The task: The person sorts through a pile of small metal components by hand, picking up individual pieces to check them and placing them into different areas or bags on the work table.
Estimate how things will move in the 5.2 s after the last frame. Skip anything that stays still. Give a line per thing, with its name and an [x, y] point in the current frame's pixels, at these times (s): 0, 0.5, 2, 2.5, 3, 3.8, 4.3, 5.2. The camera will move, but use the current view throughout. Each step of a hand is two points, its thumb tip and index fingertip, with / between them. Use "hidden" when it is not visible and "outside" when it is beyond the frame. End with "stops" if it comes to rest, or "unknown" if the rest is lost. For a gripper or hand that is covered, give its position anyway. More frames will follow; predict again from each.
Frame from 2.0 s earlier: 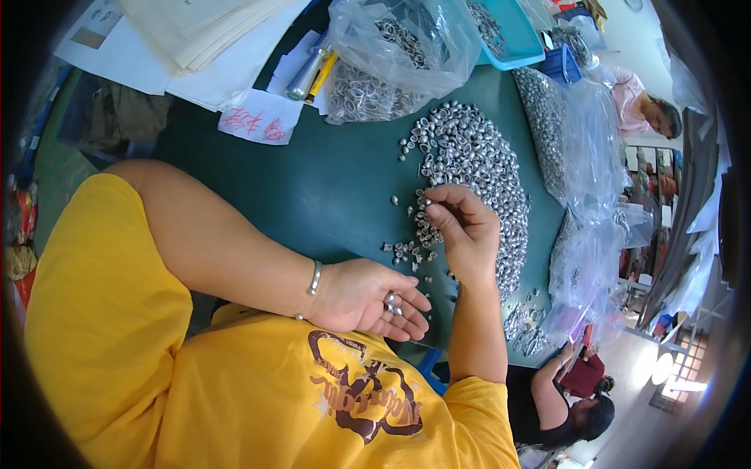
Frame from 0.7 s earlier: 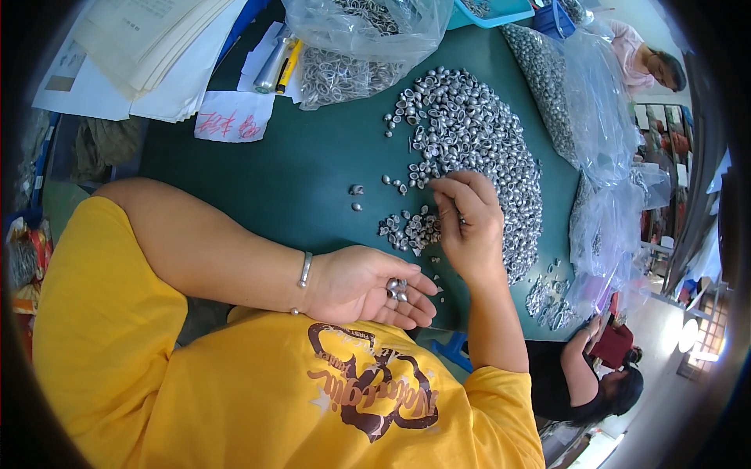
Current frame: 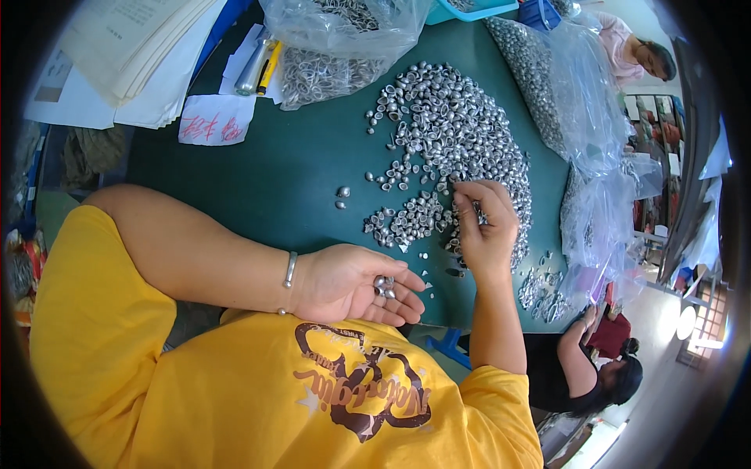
handful of silver metal caps: [384, 287] [384, 287] [382, 287] [382, 288] [384, 287] [381, 159] [381, 177] [380, 204]
oval silver metal cap: hidden [445, 207] [457, 220] [387, 281] hidden hidden hidden hidden
oval silver metal cap: hidden hidden hidden hidden [438, 218] [440, 229] [441, 236] [415, 215]
left hand: [401, 262]/[419, 290] [400, 262]/[419, 292] [399, 262]/[418, 292] [399, 260]/[419, 290] [398, 261]/[419, 292] [394, 126]/[415, 145] [339, 185]/[341, 171] [410, 218]/[406, 206]
right hand: [465, 196]/[464, 186] [453, 204]/[456, 190] [463, 220]/[465, 210] [430, 247]/[433, 237] [440, 223]/[441, 210] [378, 320]/[362, 307] [452, 238]/[446, 232] [424, 225]/[426, 216]

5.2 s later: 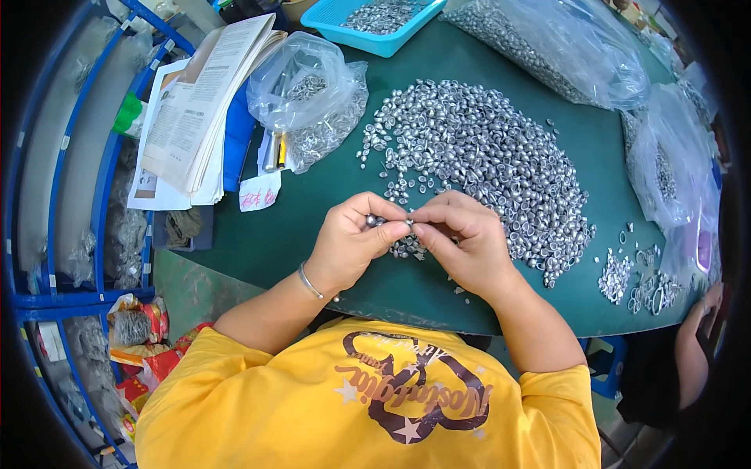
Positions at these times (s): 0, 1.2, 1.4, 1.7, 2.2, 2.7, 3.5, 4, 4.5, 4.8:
handful of silver metal caps: [373, 220] hidden hidden hidden [382, 227] [419, 286] [436, 313] [436, 312] [434, 309] [433, 306]
oval silver metal cap: [410, 222] [438, 202] [439, 203] [439, 203] [477, 186] hidden hidden hidden hidden hidden
oval silver metal cap: hidden hidden hidden hidden hidden hidden hidden [462, 234] [469, 251] [442, 303]
left hand: [404, 226]/[401, 217] [387, 197]/[394, 190] [389, 197]/[403, 189] [387, 198]/[402, 191] [382, 199]/[392, 201] [435, 268]/[452, 280] [453, 290]/[466, 317] [454, 288]/[467, 316] [448, 280]/[465, 311] [447, 277]/[463, 308]
right hand: [421, 229]/[419, 220] [446, 200]/[441, 200] [448, 203]/[446, 199] [449, 199]/[443, 194] [482, 181]/[476, 170] [464, 227]/[462, 218] [481, 216]/[469, 207] [466, 238]/[463, 228] [475, 255]/[474, 241] [486, 240]/[480, 229]

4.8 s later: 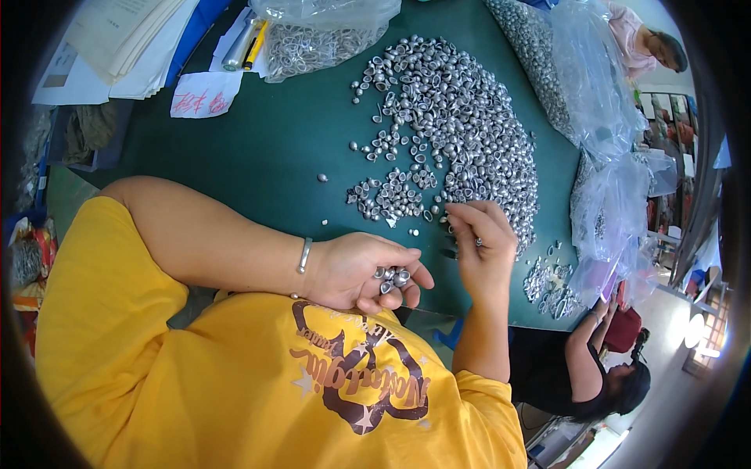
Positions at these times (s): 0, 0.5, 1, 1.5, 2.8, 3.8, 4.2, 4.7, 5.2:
oval silver metal cap: hidden hidden hidden hidden hidden [482, 184] [483, 186] [461, 229] hidden
left hand: [413, 250]/[425, 285] [415, 252]/[424, 286] [414, 247]/[427, 281] [414, 262]/[424, 286] [405, 259]/[412, 289] [401, 260]/[410, 289] [400, 257]/[409, 286] [402, 247]/[416, 283] [407, 250]/[419, 287]
right hand: [455, 220]/[456, 209] [460, 220]/[459, 208] [464, 224]/[460, 214] [435, 252]/[433, 240] [444, 232]/[447, 209] [487, 186]/[482, 171] [487, 187]/[487, 176] [467, 224]/[467, 224] [444, 192]/[447, 183]

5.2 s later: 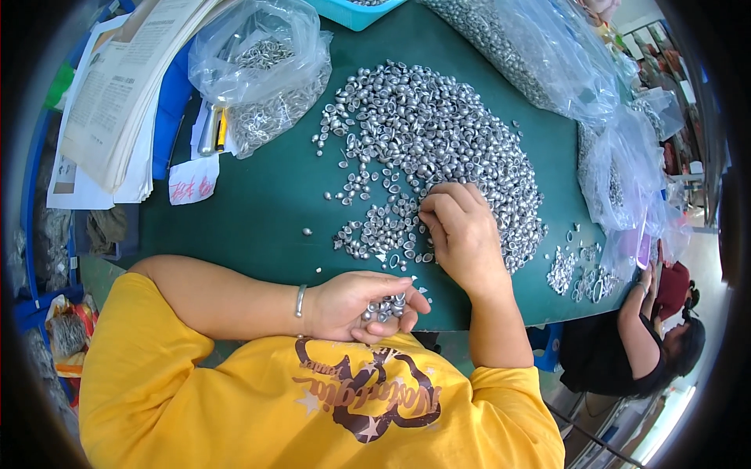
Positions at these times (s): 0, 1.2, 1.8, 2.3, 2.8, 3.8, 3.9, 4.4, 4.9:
oval silver metal cap: hidden hidden hidden hidden hidden hidden hidden [417, 234] [435, 244]
right hand: [431, 213]/[430, 204] [454, 206]/[438, 198] [422, 185]/[416, 192] [482, 203]/[463, 208] [448, 244]/[442, 241] [473, 222]/[451, 227] [467, 227]/[451, 238] [425, 241]/[425, 235] [441, 253]/[442, 229]

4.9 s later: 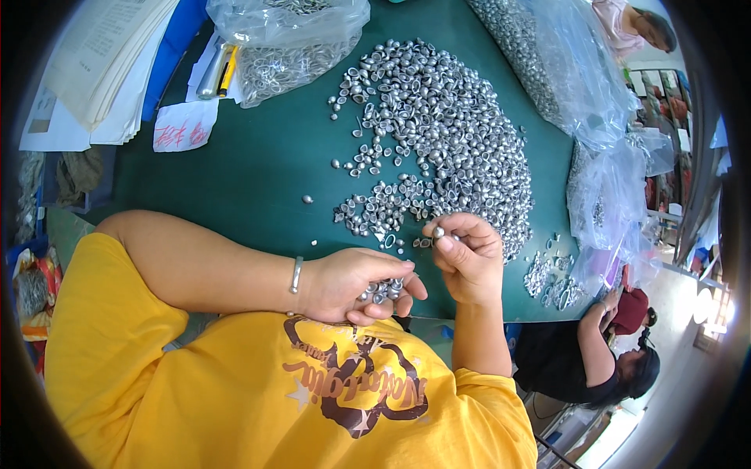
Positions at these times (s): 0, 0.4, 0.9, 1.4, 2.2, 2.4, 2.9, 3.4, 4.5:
left hand: [408, 262]/[420, 297] [401, 246]/[414, 292] [405, 277]/[413, 298] [404, 262]/[416, 296] [404, 265]/[413, 295] [401, 268]/[413, 293] [404, 272]/[415, 292] [408, 279]/[417, 300] [405, 281]/[415, 301]
right hand: [442, 242]/[447, 218] [436, 273]/[425, 265] [450, 246]/[448, 237] [437, 261]/[441, 254] [512, 247]/[520, 243] [468, 241]/[470, 230] [491, 117]/[490, 83] [413, 176]/[407, 152] [444, 159]/[438, 143]

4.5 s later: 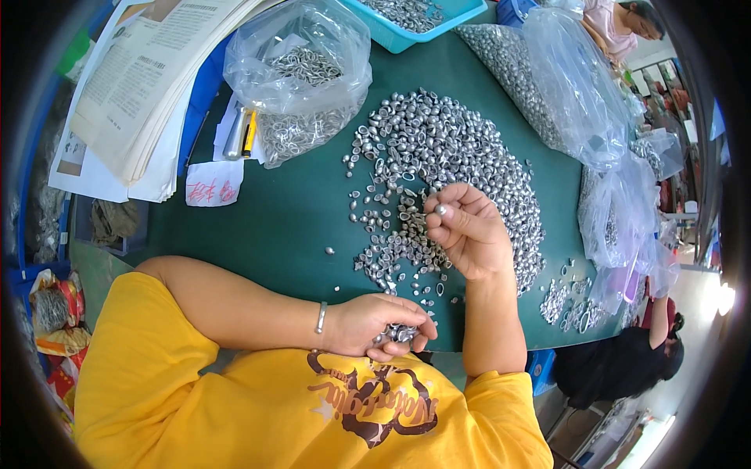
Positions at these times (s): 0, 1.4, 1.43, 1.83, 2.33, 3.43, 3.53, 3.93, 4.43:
handful of silver metal caps: [397, 335] [396, 334] [396, 334] [397, 333] [396, 334] [397, 331] [396, 332] [377, 278] [390, 238]
oval silver metal cap: [441, 210] [465, 202] [465, 201] hidden hidden hidden hidden hidden hidden
oval silver metal cap: hidden hidden hidden hidden [511, 206] [456, 219] [470, 223] hidden hidden
left hand: [420, 318]/[430, 336] [421, 316]/[432, 335] [420, 317]/[431, 335] [421, 316]/[431, 334] [421, 318]/[431, 336] [419, 316]/[431, 334] [420, 315]/[430, 333] [399, 254]/[416, 264] [422, 239]/[419, 234]
right hand: [448, 206]/[442, 191] [472, 199]/[456, 198] [480, 195]/[461, 196] [410, 222]/[412, 215] [522, 205]/[507, 197] [463, 212]/[453, 204] [476, 220]/[468, 211] [435, 234]/[437, 225] [498, 264]/[495, 259]

